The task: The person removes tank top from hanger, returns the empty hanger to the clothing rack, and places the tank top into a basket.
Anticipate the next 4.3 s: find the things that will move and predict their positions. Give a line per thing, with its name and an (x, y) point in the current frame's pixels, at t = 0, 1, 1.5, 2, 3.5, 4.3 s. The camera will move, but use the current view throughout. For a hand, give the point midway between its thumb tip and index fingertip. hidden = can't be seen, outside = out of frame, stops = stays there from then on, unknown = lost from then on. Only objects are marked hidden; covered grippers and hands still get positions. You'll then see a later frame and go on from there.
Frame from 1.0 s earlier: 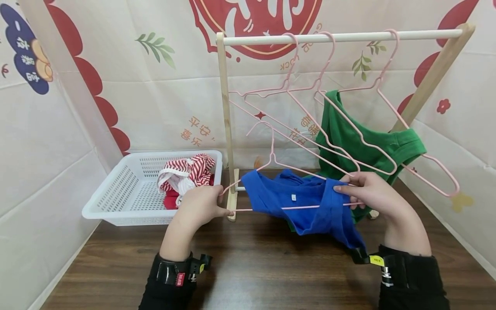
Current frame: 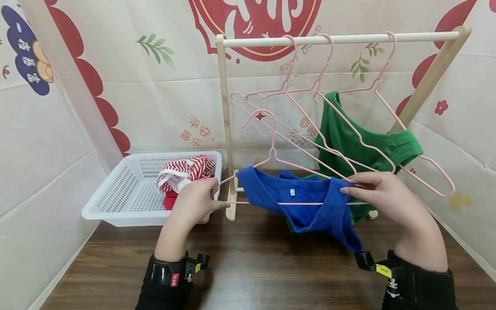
blue tank top: (302, 202) (297, 206) (295, 206) (295, 207) (292, 206) (289, 207)
pink hanger: (279, 177) (270, 183) (270, 182) (279, 184) (293, 185) (287, 189)
left hand: (230, 202) (221, 203) (219, 201) (224, 200) (246, 200) (262, 189)
right hand: (352, 189) (346, 199) (343, 198) (323, 190) (312, 178) (304, 182)

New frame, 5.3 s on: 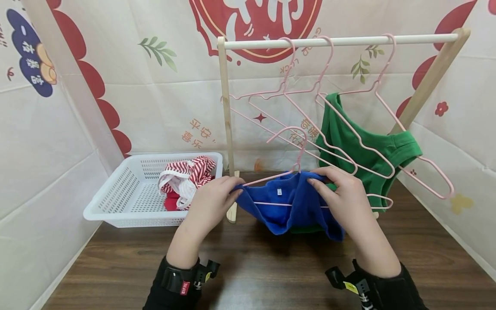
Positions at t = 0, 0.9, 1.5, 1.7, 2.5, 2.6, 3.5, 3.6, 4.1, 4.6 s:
pink hanger: (299, 184) (310, 181) (319, 177) (321, 177) (316, 178) (313, 179) (300, 182) (299, 182) (292, 183) (285, 180)
left hand: (252, 187) (240, 183) (233, 183) (232, 183) (234, 186) (235, 186) (236, 188) (235, 188) (227, 186) (221, 184)
right hand: (319, 176) (330, 173) (341, 169) (344, 169) (336, 170) (334, 171) (321, 173) (320, 174) stops

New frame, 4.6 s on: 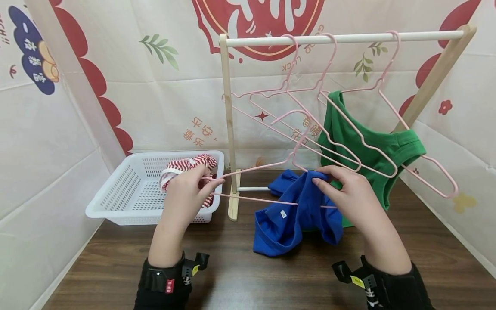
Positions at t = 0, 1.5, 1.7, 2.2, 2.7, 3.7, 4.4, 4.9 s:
pink hanger: (287, 178) (261, 167) (260, 166) (255, 165) (251, 164) (251, 165) (260, 172) (269, 168)
left hand: (222, 183) (199, 178) (197, 178) (193, 178) (189, 179) (188, 179) (196, 180) (206, 176)
right hand: (322, 176) (336, 181) (338, 181) (344, 182) (346, 184) (338, 186) (336, 193) (351, 185)

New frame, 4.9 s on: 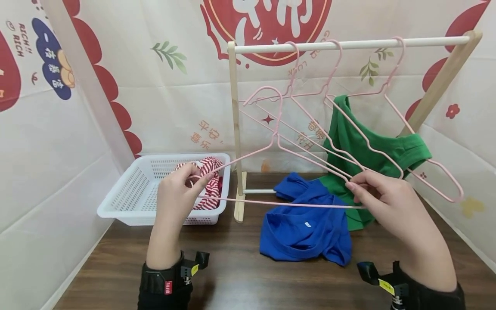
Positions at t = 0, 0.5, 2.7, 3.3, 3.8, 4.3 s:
pink hanger: (276, 171) (285, 168) hidden hidden (419, 126) (386, 120)
left hand: (214, 178) (218, 172) (228, 173) (228, 174) (230, 174) (233, 174)
right hand: (357, 188) (370, 186) unknown

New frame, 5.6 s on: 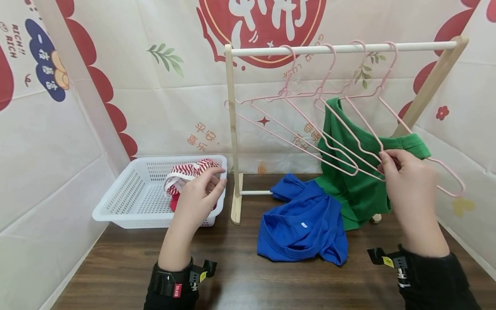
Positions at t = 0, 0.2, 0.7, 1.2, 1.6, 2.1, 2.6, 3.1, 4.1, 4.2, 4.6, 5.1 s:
pink hanger: (339, 125) (335, 126) (315, 127) (297, 126) (281, 125) (272, 125) (273, 124) (276, 125) stops
pink hanger: (319, 124) (319, 124) (311, 123) (295, 122) (282, 122) (274, 122) (275, 122) stops
pink hanger: (288, 125) (288, 125) (288, 125) (288, 125) (279, 123) (270, 123) (271, 122) stops
left hand: (233, 176) (234, 176) (238, 178) (239, 180) (239, 181) (241, 180) (245, 182) (260, 187) (277, 219) (277, 222) (281, 236) (287, 234)
right hand: (390, 153) (384, 153) (366, 152) (350, 151) (334, 150) (323, 148) (325, 151) (324, 156) (335, 189) (334, 191) (328, 199) (322, 207)

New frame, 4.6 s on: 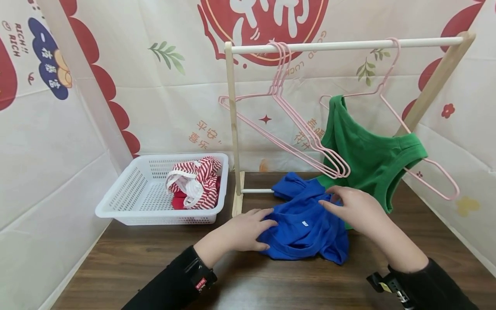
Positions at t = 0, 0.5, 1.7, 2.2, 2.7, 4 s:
blue tank top: (304, 220) (304, 220) (305, 220) (296, 222) (260, 206) (267, 206)
left hand: (282, 234) (288, 233) (287, 226) (270, 201) (247, 171) (269, 175)
right hand: (329, 198) (324, 206) (325, 206) (327, 204) (306, 191) (303, 191)

